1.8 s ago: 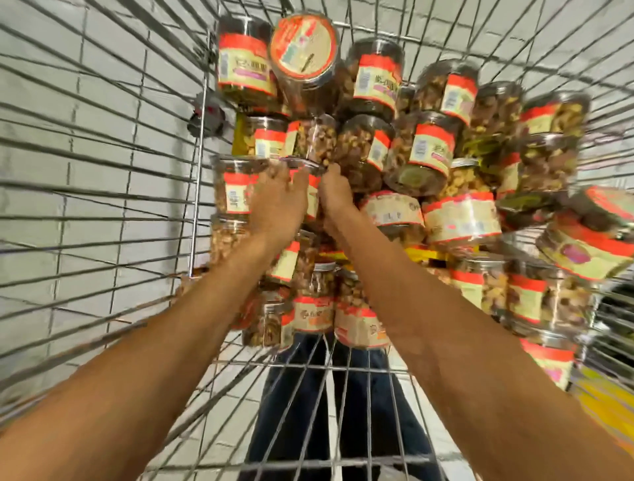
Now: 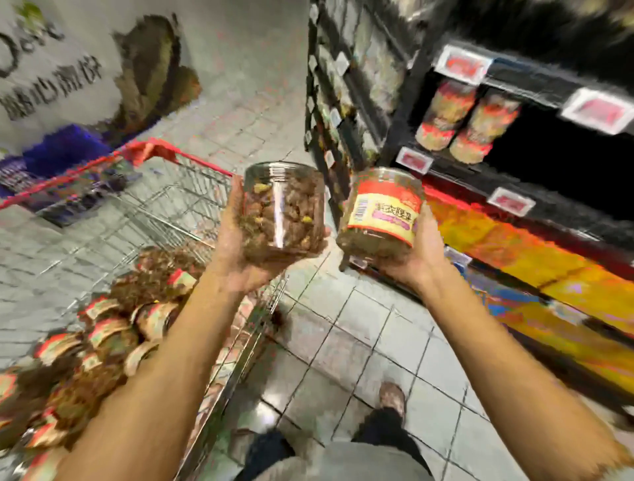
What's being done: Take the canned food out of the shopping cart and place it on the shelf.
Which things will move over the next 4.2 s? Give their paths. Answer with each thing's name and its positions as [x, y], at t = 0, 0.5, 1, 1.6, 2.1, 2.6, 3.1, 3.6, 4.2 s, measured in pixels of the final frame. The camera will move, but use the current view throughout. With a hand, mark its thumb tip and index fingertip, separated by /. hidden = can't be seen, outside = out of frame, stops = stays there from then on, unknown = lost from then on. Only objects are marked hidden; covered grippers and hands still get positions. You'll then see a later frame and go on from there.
cashew jar with red and yellow label: hidden [529, 197] [526, 155] [531, 164] stops
cashew jar with red and yellow label: hidden [609, 203] [593, 190] [582, 151] [550, 130] [556, 133] [548, 129] stops

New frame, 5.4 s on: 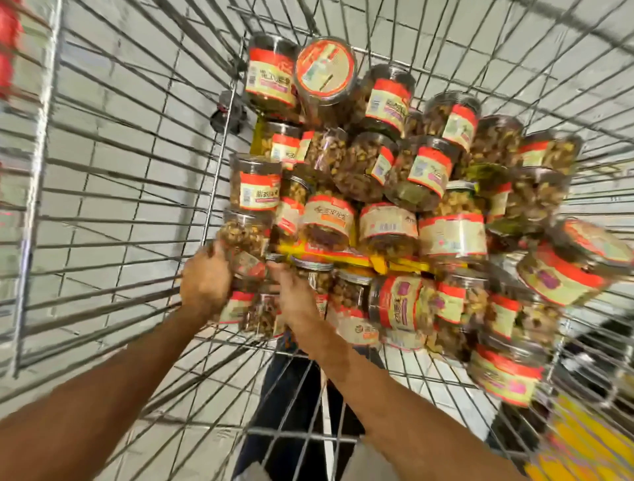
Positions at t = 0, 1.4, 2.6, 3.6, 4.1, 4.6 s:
cashew jar with red and yellow label: [245, 243] hidden outside outside outside outside

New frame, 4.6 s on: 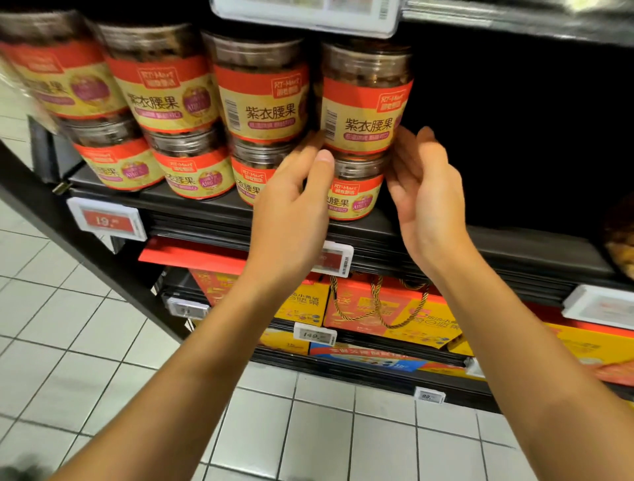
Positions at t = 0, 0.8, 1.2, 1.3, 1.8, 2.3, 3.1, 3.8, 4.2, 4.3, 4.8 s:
left hand: [329, 149]/[351, 143] [222, 157]/[211, 111] [231, 161]/[223, 119] [232, 168]/[222, 128] [330, 206]/[311, 164] outside unknown
right hand: [411, 135]/[386, 128] [287, 161]/[286, 139] [282, 182]/[289, 139] [302, 182]/[299, 144] [391, 147]/[371, 152] [287, 261]/[259, 260] unknown

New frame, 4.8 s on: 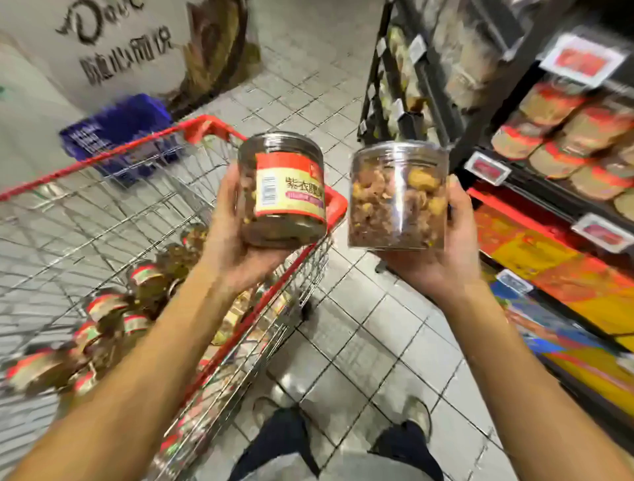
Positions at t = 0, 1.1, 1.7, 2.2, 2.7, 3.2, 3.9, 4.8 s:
cashew jar with red and yellow label: [281, 189] outside outside outside outside outside hidden hidden
cashew jar with red and yellow label: [398, 196] outside outside outside outside outside hidden hidden
left hand: [286, 167]/[342, 178] outside outside outside outside outside [470, 332]/[484, 324] [227, 344]/[199, 335]
right hand: [490, 179]/[430, 185] outside outside outside outside outside [530, 267]/[521, 277] [185, 295]/[193, 303]

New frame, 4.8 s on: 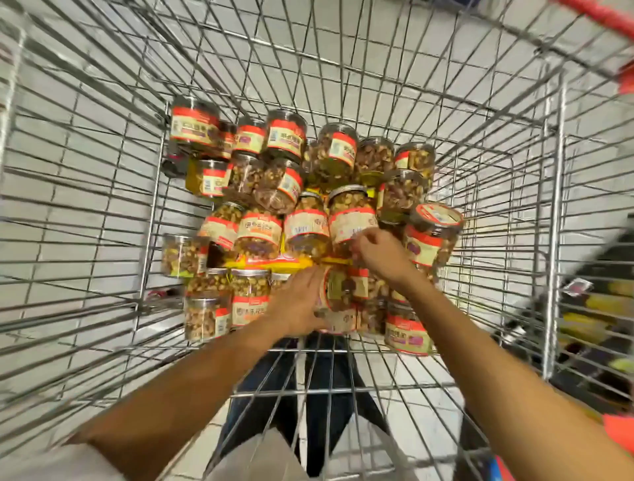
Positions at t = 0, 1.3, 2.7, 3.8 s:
cashew jar with red and yellow label: [342, 288] [325, 191] outside outside
cashew jar with red and yellow label: hidden [451, 201] outside outside
left hand: [334, 315]/[320, 267] [325, 189]/[330, 204] outside outside
right hand: [356, 234]/[351, 243] [496, 173]/[418, 175] outside outside

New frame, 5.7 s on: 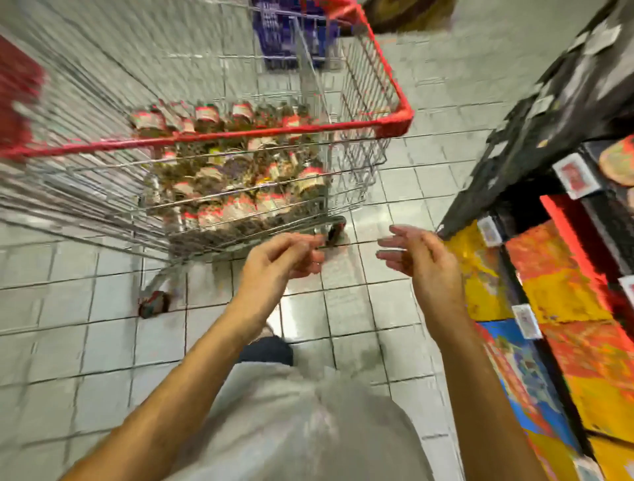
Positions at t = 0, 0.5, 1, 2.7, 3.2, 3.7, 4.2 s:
peanut jar with silver lid: hidden [235, 163] [235, 163] outside outside outside outside
peanut jar with silver lid: hidden [260, 148] [260, 148] [534, 29] outside outside outside
left hand: [304, 242]/[321, 241] [159, 95]/[168, 87] [217, 129]/[218, 124] outside outside outside outside
right hand: [409, 231]/[389, 229] [248, 77]/[229, 75] [261, 114]/[264, 126] outside/[586, 9] outside outside outside

